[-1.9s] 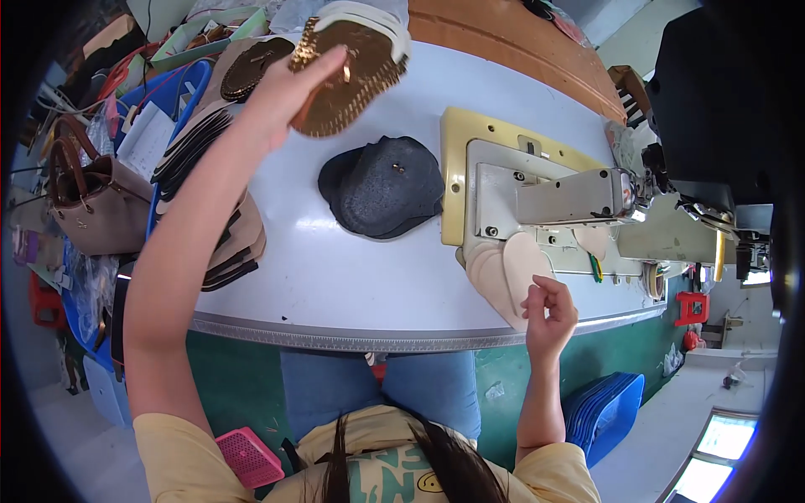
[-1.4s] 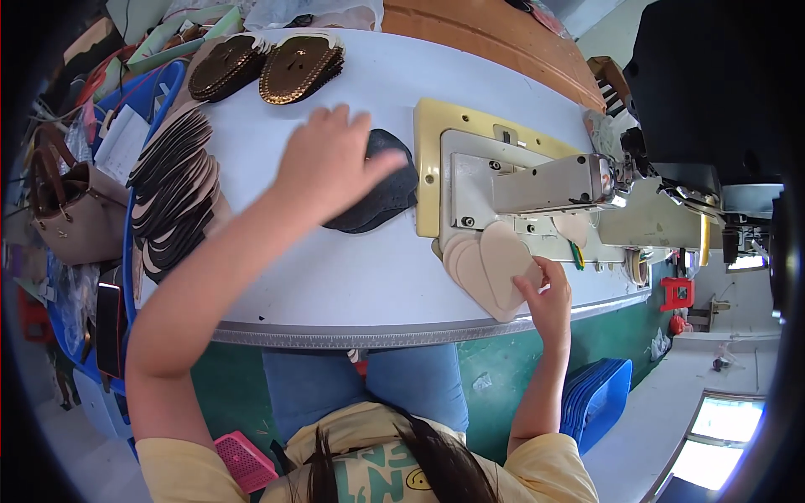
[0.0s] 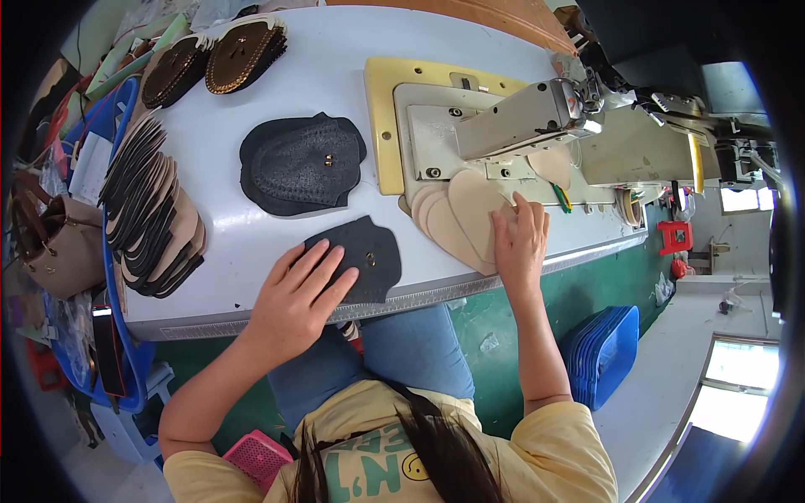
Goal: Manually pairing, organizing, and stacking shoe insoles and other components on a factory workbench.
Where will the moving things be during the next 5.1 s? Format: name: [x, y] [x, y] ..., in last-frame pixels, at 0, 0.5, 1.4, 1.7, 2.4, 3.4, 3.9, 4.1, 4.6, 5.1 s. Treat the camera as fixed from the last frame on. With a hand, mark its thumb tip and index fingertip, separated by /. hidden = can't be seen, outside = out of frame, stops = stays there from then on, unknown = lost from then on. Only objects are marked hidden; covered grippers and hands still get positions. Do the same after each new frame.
black leather shoe upper: [352, 260] [331, 252] [331, 252] [331, 252] [331, 252] [328, 235] [329, 232] [329, 230] [323, 228] [323, 228]
beige insole piece: [478, 214] [464, 233] [465, 240] [472, 235] [477, 293] [362, 272] [348, 269] [339, 267] [388, 267] [388, 267]
beige insole piece: hidden hidden hidden hidden [432, 226] [432, 226] [432, 226] [432, 226] [432, 226] [449, 238]
left hand: [329, 295]/[351, 274] [407, 300]/[416, 253] [445, 247]/[454, 220] [468, 252]/[455, 239] [417, 306]/[421, 280] [325, 328]/[329, 307] [320, 325]/[325, 309] [315, 324]/[322, 308] [304, 315]/[302, 298] [286, 198]/[294, 156]
right hand: [505, 213]/[513, 199] [502, 210]/[494, 207] [474, 234]/[485, 229] [485, 256]/[479, 249] [516, 259]/[515, 244] [397, 249]/[395, 231] [383, 247]/[390, 239] [377, 242]/[387, 236] [429, 224]/[441, 215] [483, 229]/[480, 208]

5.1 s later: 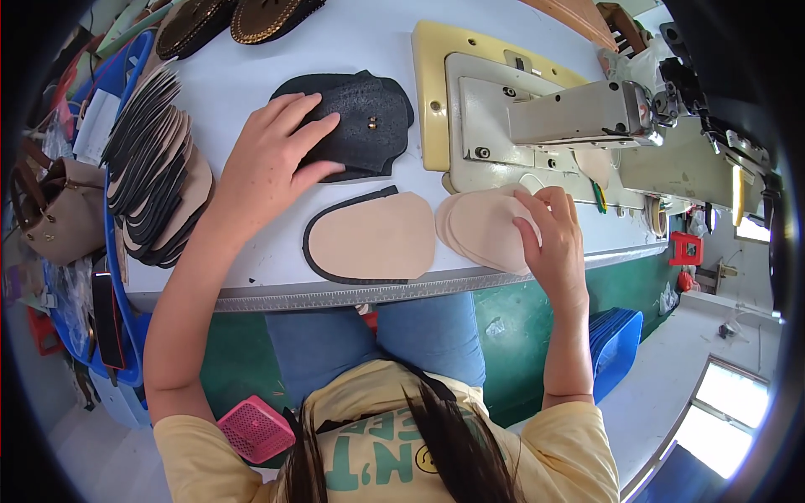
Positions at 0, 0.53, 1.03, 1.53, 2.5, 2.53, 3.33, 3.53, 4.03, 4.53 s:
black leather shoe upper: [348, 126] [368, 236] [365, 237] [364, 238] [339, 224] [338, 221] [347, 207] [351, 205] [353, 198] hidden
black leather shoe upper: hidden [341, 134] [341, 134] [341, 134] [341, 134] [341, 134] [341, 134] [341, 134] [341, 134] [365, 236]
beige insole piece: [496, 228] [495, 228] [495, 226] [497, 226] [387, 251] [383, 249] [369, 242] stops
left hand: [315, 163]/[329, 117] [355, 290]/[364, 239] [337, 297]/[341, 271] [335, 293]/[338, 271] [348, 303]/[339, 282] [347, 303]/[339, 283] [340, 300]/[337, 283] [341, 299]/[334, 283] [314, 199]/[318, 161] [322, 273]/[341, 249]
right hand: [521, 219]/[522, 198] [525, 223]/[527, 196] [532, 225]/[527, 198] [529, 245]/[533, 240] [440, 220]/[432, 204] [435, 219]/[428, 203] [420, 221]/[419, 202] [420, 224]/[425, 195] [528, 232]/[534, 208] [554, 219]/[551, 209]

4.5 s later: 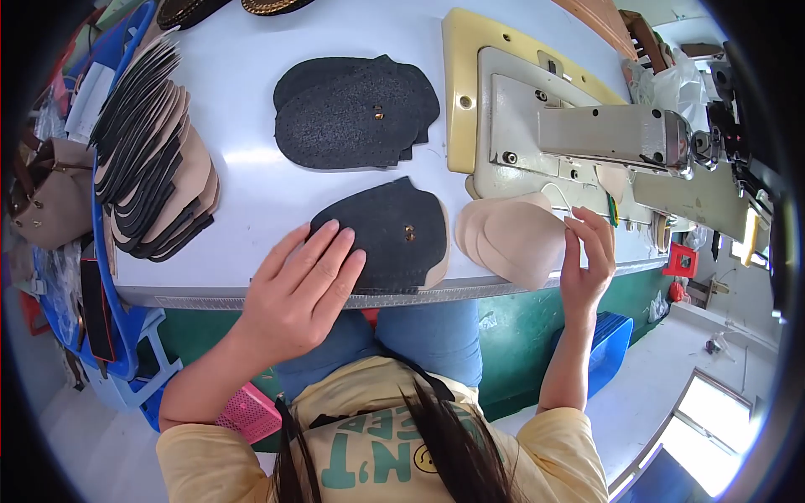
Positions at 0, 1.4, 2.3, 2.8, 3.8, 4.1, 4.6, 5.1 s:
black leather shoe upper: [380, 236] [366, 198] [334, 277] hidden hidden hidden hidden hidden
black leather shoe upper: [350, 116] [350, 116] [372, 152] [394, 240] [390, 241] [390, 241] [371, 200] [371, 200]
beige insole piece: [525, 240] [383, 240] [326, 215] stops
beige insole piece: hidden [538, 228] [519, 238] [518, 237] [510, 329] [485, 277] [408, 246] [404, 244]
left hand: [329, 273]/[352, 249] [345, 301]/[345, 282] [315, 184]/[337, 150] [358, 285]/[373, 244] [306, 185]/[285, 184] [335, 348]/[314, 343] [345, 303]/[352, 278] [343, 303]/[350, 277]
right hand: [569, 229]/[568, 220] [434, 207]/[436, 181] [549, 236]/[552, 226] [541, 232]/[553, 238] [545, 323]/[550, 318] [529, 266]/[534, 253] [453, 229]/[457, 220] [452, 224]/[453, 210]

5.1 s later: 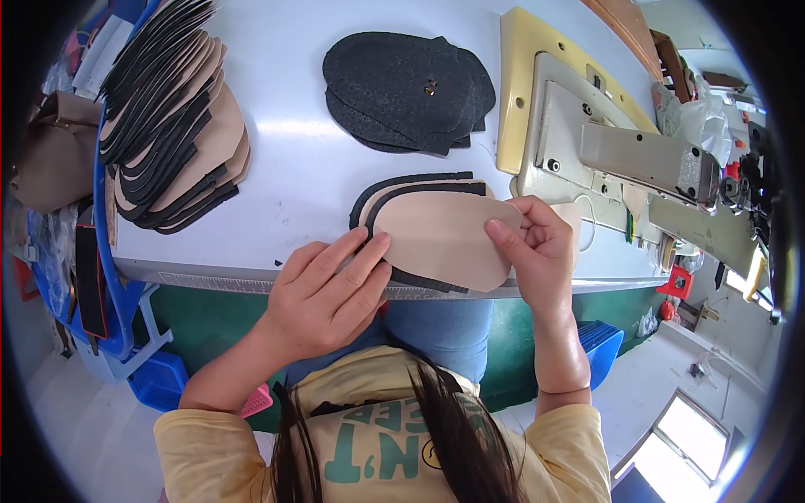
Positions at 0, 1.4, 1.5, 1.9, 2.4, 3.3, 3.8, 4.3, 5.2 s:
black leather shoe upper: [400, 83] [451, 236] [448, 234] [426, 188] [422, 187] [407, 273] [407, 273] [407, 273] hidden
black leather shoe upper: hidden [411, 92] [411, 92] [411, 92] [411, 92] [411, 92] [425, 94] [428, 89] [446, 223]
beige insole piece: [567, 216] [571, 242] [560, 250] [462, 243] [457, 240] [448, 239] stops
beige insole piece: hidden hidden hidden hidden hidden [533, 235] [531, 234] [537, 228] [550, 314]
left hand: [369, 293]/[383, 267] [417, 280]/[442, 259] [409, 286]/[432, 266] [387, 289]/[403, 267] [384, 288]/[399, 268] [407, 261]/[429, 195] [393, 143]/[410, 89] [385, 117]/[403, 85] [411, 281]/[445, 228]
right hand: [490, 223]/[490, 209] [596, 260]/[605, 261] [597, 250]/[604, 247] [508, 218]/[513, 201] [498, 230]/[511, 204] [543, 229]/[559, 214] [563, 222]/[565, 201] [563, 235]/[566, 233] [569, 303]/[577, 303]

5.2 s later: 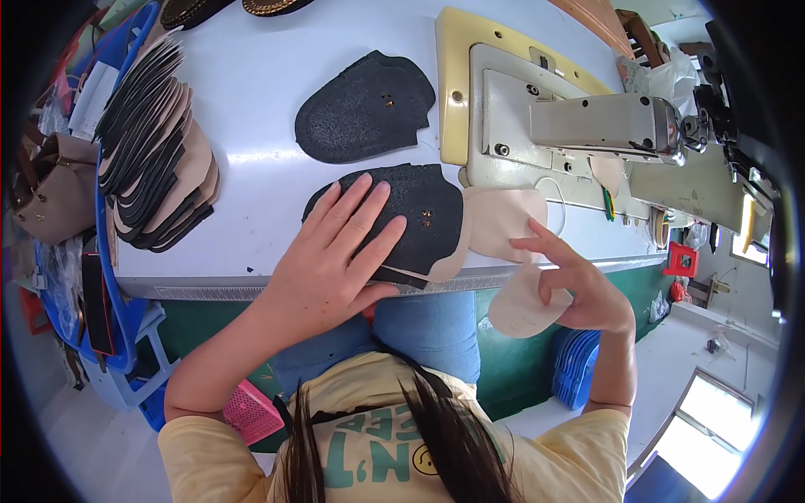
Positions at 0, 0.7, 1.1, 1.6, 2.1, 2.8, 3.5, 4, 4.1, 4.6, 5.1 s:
black leather shoe upper: [400, 220] [358, 193] [369, 183] [387, 271] [364, 263] hidden hidden hidden hidden hidden hidden
black leather shoe upper: [365, 108] [365, 108] [365, 108] [365, 108] [375, 104] [410, 225] [402, 227] [397, 274] stops
beige insole piece: [528, 301] [424, 238] [409, 228] [405, 226] [399, 226] [399, 226] hidden hidden hidden hidden hidden
beige insole piece: [503, 223] [503, 223] [503, 223] [503, 223] [501, 222] [499, 217] [506, 274] [422, 229] [420, 230] [420, 230] [413, 226]
left hand: [378, 281]/[397, 225] [370, 297]/[367, 263] [369, 295]/[370, 266] [371, 293]/[361, 266] [352, 150]/[356, 98] [382, 268]/[418, 234] [368, 287]/[372, 260] [365, 284]/[369, 260] [365, 286]/[370, 260] [363, 280]/[371, 260] [362, 276]/[368, 262]
right hand: [549, 288]/[555, 286] [469, 224]/[470, 198] [448, 210]/[449, 191] [449, 215]/[464, 185] [524, 211]/[524, 187] [522, 227]/[535, 232] [543, 252]/[541, 236] [470, 221]/[476, 204] [469, 221]/[476, 204] [474, 217]/[479, 200] [463, 215]/[469, 198]

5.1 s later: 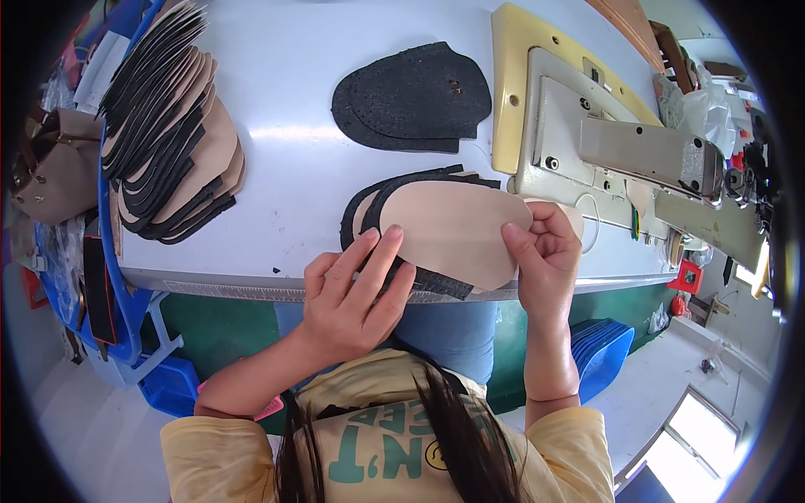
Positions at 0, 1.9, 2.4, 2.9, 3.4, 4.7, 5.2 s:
black leather shoe upper: [416, 92] [461, 220] [451, 225] [419, 185] [416, 185] [407, 262] [407, 262]
black leather shoe upper: hidden [416, 118] [416, 118] [416, 118] [416, 118] [420, 81] [402, 100]
beige insole piece: [454, 233] [488, 280] hidden hidden hidden hidden hidden
beige insole piece: [569, 214] [580, 245] [555, 286] [470, 238] [464, 235] [458, 226] [458, 226]
beige insole piece: hidden [530, 185] [530, 185] [530, 185] [530, 185] [538, 222] [539, 224]
left hand: [394, 279]/[405, 267] [399, 271]/[436, 222] [397, 281]/[425, 253] [407, 290]/[415, 261] [398, 286]/[414, 266] [394, 120]/[405, 74] [347, 123]/[404, 91]
right hand: [505, 225]/[511, 207] [580, 275]/[578, 246] [591, 280]/[584, 269] [511, 221]/[514, 196] [504, 219]/[509, 194] [568, 229]/[573, 213] [556, 235]/[569, 226]

